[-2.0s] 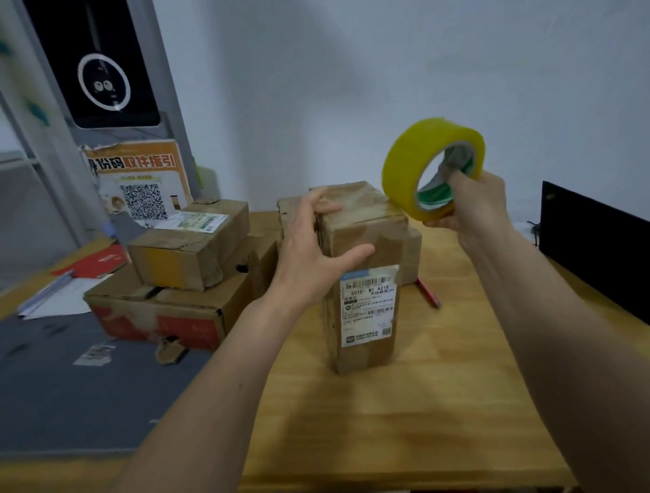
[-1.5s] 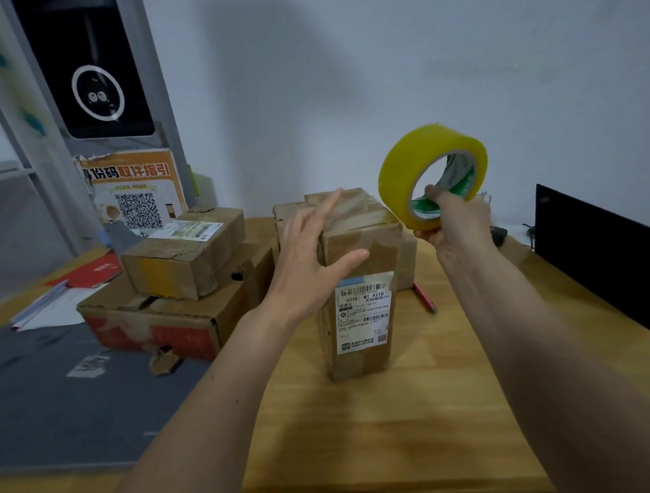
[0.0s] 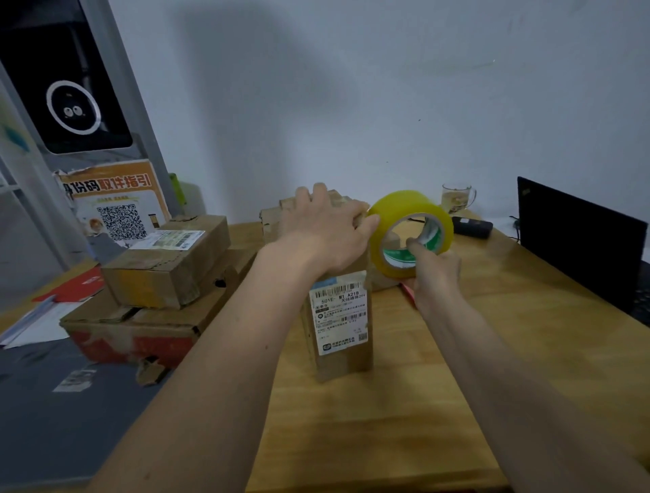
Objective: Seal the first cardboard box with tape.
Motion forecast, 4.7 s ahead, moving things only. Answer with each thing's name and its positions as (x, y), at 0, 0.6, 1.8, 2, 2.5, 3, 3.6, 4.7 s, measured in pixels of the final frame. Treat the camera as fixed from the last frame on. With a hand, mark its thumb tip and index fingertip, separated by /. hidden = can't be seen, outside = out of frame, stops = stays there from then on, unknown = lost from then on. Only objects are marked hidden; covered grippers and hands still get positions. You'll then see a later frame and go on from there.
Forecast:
small cardboard box with white label: (337, 290) (314, 296) (355, 328) (355, 328) (361, 321) (363, 320) stops
yellow tape roll: (410, 234) (380, 262) (377, 276) (385, 274) (409, 269) (409, 268) (429, 267) (464, 270)
left hand: (373, 212)/(363, 202) (335, 216)/(314, 195) (332, 317)/(306, 280) (333, 313)/(317, 292) (344, 303)/(334, 308) (365, 294)/(355, 306) (385, 308)/(354, 267) (377, 307)/(365, 280)
right hand: (401, 239)/(411, 238) (380, 261)/(388, 259) (388, 267)/(380, 251) (395, 264)/(392, 248) (428, 259)/(414, 229) (423, 257)/(421, 253) (444, 249)/(439, 235) (473, 265)/(473, 258)

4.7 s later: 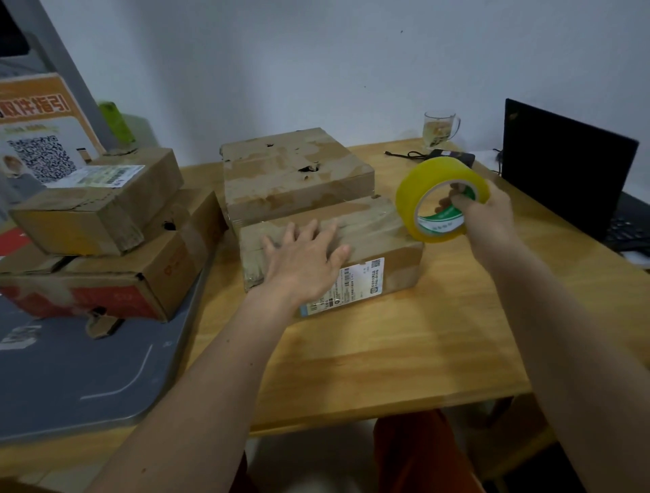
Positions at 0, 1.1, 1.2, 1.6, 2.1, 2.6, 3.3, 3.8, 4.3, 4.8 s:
small cardboard box with white label: (333, 254) (331, 251) (331, 250) (331, 251) (331, 251) (334, 254) (303, 234) (294, 218) (277, 234) (274, 238)
yellow tape roll: (442, 200) (455, 239) (454, 237) (451, 244) (454, 250) (456, 255) (430, 181) (362, 69) (353, 75) (343, 79)
left hand: (346, 244)/(334, 216) (393, 250)/(381, 215) (393, 251)/(379, 214) (397, 257)/(364, 209) (396, 256)/(364, 210) (369, 279)/(340, 213) (297, 253)/(256, 212) (342, 176)/(253, 99) (305, 131)/(245, 70) (284, 124)/(257, 78)
right hand: (451, 195)/(452, 187) (459, 228)/(465, 221) (459, 227)/(471, 214) (458, 242)/(461, 229) (468, 248)/(470, 245) (468, 252)/(476, 255) (424, 182)/(417, 185) (367, 100)/(375, 100) (361, 88)/(356, 83) (354, 90)/(346, 82)

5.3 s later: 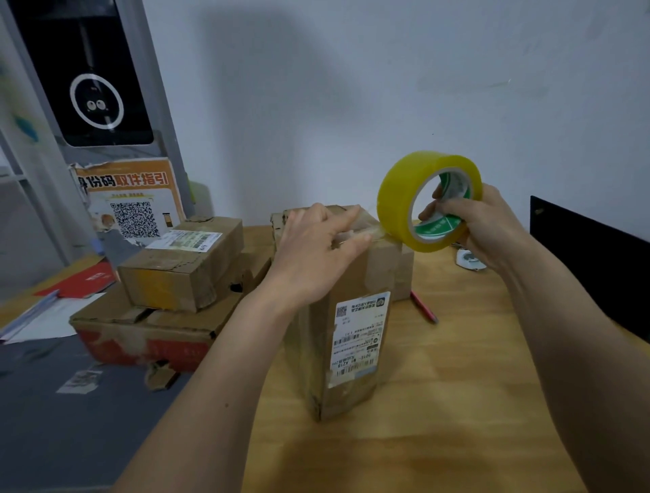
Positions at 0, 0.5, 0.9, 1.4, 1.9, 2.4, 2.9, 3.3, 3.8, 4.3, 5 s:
small cardboard box with white label: (345, 310) (341, 312) (343, 311) (340, 313) (338, 314) (340, 313) (329, 317) (329, 317) (359, 307) (371, 346) (376, 335)
yellow tape roll: (430, 201) (428, 218) (426, 223) (418, 227) (425, 258) (418, 280) (401, 288) (398, 287) (393, 251) (369, 302) (432, 282)
left hand: (366, 229)/(359, 198) (356, 229)/(366, 215) (352, 236)/(369, 221) (392, 255)/(369, 205) (380, 246)/(374, 216) (382, 253)/(374, 216) (365, 259)/(328, 214) (339, 245)/(318, 219) (310, 309)/(295, 297) (363, 363)/(328, 299) (376, 343)/(329, 295)
right hand: (434, 207)/(429, 197) (435, 222)/(430, 213) (428, 227)/(425, 216) (419, 234)/(418, 223) (421, 261)/(421, 250) (422, 283)/(419, 262) (369, 299)/(347, 321) (375, 300)/(357, 312) (395, 260)/(397, 274) (381, 292)/(391, 317) (447, 275)/(440, 272)

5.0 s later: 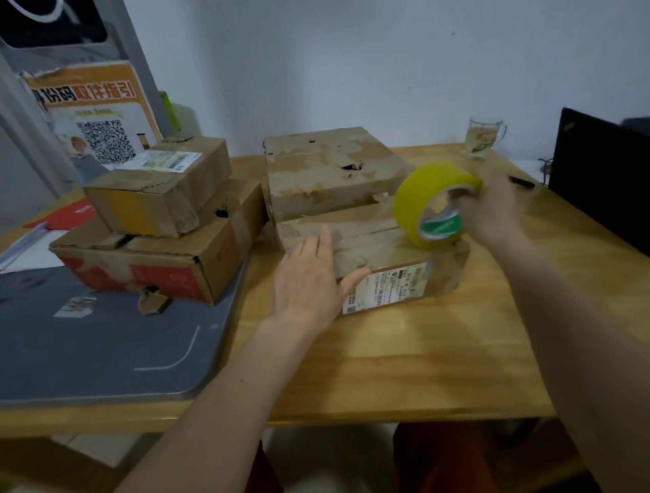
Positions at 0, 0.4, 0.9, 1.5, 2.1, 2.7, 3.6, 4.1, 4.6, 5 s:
small cardboard box with white label: (371, 259) (373, 260) (374, 260) (373, 258) (373, 258) (373, 258) (366, 264) (364, 268) (327, 288) (389, 318)
yellow tape roll: (437, 204) (443, 206) (443, 207) (451, 202) (453, 200) (452, 201) (439, 204) (441, 203) (413, 217) (473, 220)
left hand: (369, 266)/(321, 219) (377, 264)/(347, 235) (416, 246)/(395, 219) (398, 237)/(398, 238) (397, 226)/(397, 226) (398, 235)/(383, 211) (420, 288)/(393, 228) (395, 297)/(366, 238) (333, 313)/(307, 259) (418, 385)/(384, 318)
right hand: (454, 196)/(446, 192) (448, 200)/(452, 200) (447, 201)/(454, 191) (467, 190)/(469, 178) (485, 190)/(475, 156) (467, 186)/(462, 181) (435, 207)/(439, 212) (445, 223)/(446, 230) (413, 228)/(420, 240) (470, 229)/(476, 248)

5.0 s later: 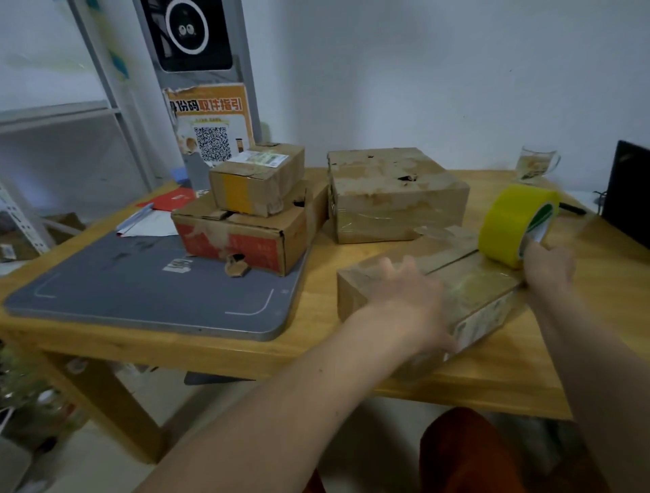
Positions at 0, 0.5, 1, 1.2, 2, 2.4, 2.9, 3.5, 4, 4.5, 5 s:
small cardboard box with white label: (437, 295) (375, 261) (389, 256) (400, 250) (400, 256) (401, 261) (401, 261) (401, 261) (401, 261) (415, 252) (413, 245)
yellow tape roll: (518, 226) (430, 230) (446, 221) (460, 211) (459, 211) (458, 200) (463, 198) (446, 182) (426, 172) (363, 191) (354, 192)
pink utility knife: hidden hidden hidden hidden hidden (514, 233) (478, 247) (498, 245) (505, 256) (501, 283) (501, 283)
left hand: (460, 342)/(433, 292) (337, 253)/(357, 232) (363, 257)/(368, 231) (396, 255)/(380, 247) (443, 247)/(441, 230) (449, 239)/(449, 208) (468, 218)/(458, 203) (461, 200)/(451, 193) (446, 183)/(431, 175) (385, 202)/(369, 194) (376, 203)/(361, 196)
right hand: (515, 233)/(519, 252) (442, 245)/(447, 251) (452, 233)/(450, 240) (462, 217)/(459, 225) (468, 240)/(468, 246) (514, 257)/(506, 253) (487, 261)/(472, 274) (502, 249)/(483, 231) (518, 267)/(508, 254) (383, 265)/(392, 239) (333, 281)/(351, 249)

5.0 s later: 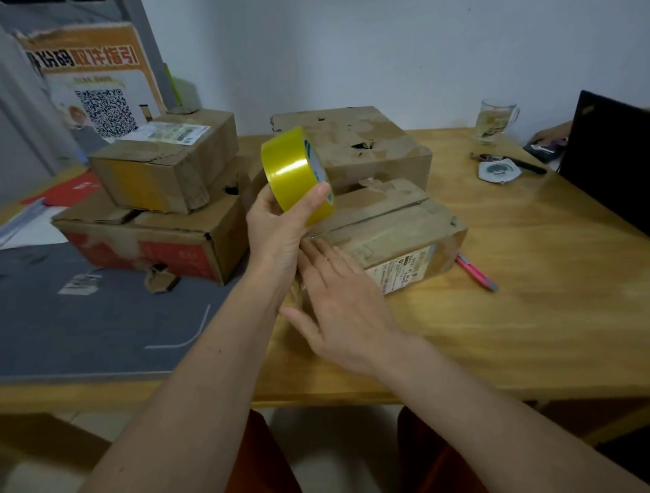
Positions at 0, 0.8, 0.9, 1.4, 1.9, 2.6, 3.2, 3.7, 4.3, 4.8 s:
small cardboard box with white label: (376, 239) (374, 242) (368, 243) (369, 257) (362, 265) (420, 267) (430, 263) (419, 270) (419, 263) (423, 258)
yellow tape roll: (297, 177) (280, 161) (262, 151) (230, 156) (280, 190) (232, 195) (256, 194) (265, 195) (276, 203) (286, 229)
left hand: (325, 190)/(306, 180) (309, 168)/(292, 159) (291, 155)/(275, 147) (258, 156)/(239, 147) (290, 181)/(282, 180) (265, 188)/(244, 183) (287, 190)/(275, 188) (296, 194)/(284, 193) (306, 199)/(292, 203) (319, 225)/(298, 231)
right hand: (278, 301)/(300, 249) (296, 298)/(308, 256) (325, 291)/(317, 268) (347, 309)/(346, 300) (394, 266)/(415, 215) (364, 295)/(337, 236) (340, 249)/(350, 207) (356, 219)/(356, 206) (375, 209)/(401, 184) (338, 211)/(369, 180)

